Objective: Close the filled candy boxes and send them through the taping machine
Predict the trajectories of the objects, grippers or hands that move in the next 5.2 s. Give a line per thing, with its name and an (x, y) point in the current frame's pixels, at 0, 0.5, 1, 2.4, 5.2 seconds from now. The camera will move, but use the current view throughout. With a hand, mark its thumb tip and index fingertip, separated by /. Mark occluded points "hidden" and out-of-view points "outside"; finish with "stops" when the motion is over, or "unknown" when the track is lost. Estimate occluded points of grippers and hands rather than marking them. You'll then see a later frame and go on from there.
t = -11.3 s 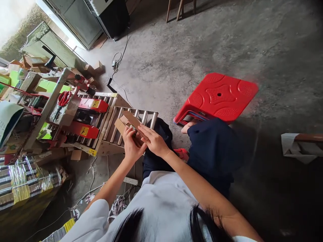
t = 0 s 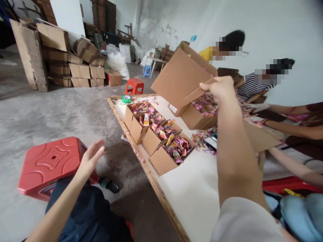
left hand: (103, 147)/(103, 141) outside unknown

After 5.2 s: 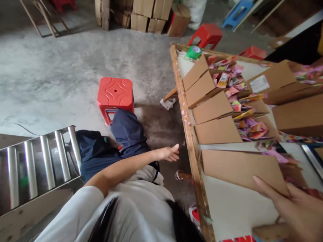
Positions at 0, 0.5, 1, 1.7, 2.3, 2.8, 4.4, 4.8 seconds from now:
cardboard candy box: hidden (201, 159) (44, 159) (20, 173) (36, 167) (33, 169) hidden hidden
cardboard candy box: hidden hidden hidden hidden hidden hidden (250, 163) (213, 169)
left hand: (180, 143)/(180, 154) (162, 129)/(180, 141) (26, 155)/(35, 151) outside outside/(4, 178) outside (151, 136)/(149, 130) (175, 137)/(187, 154)

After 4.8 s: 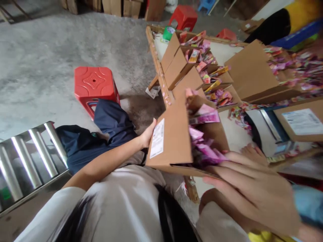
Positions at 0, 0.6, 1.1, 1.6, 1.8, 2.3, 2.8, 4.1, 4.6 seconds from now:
cardboard candy box: (184, 134) outside outside (20, 163) (10, 168) (23, 160) (22, 160) (20, 162) outside
left hand: (155, 117)/(167, 131) outside outside outside outside (3, 157)/(6, 156) (9, 150)/(14, 152) (9, 158)/(16, 153) outside
right hand: (210, 175)/(209, 181) (43, 155)/(54, 153) outside/(11, 175) (2, 169)/(5, 174) outside outside outside (1, 154)/outside (31, 175)/(6, 160)

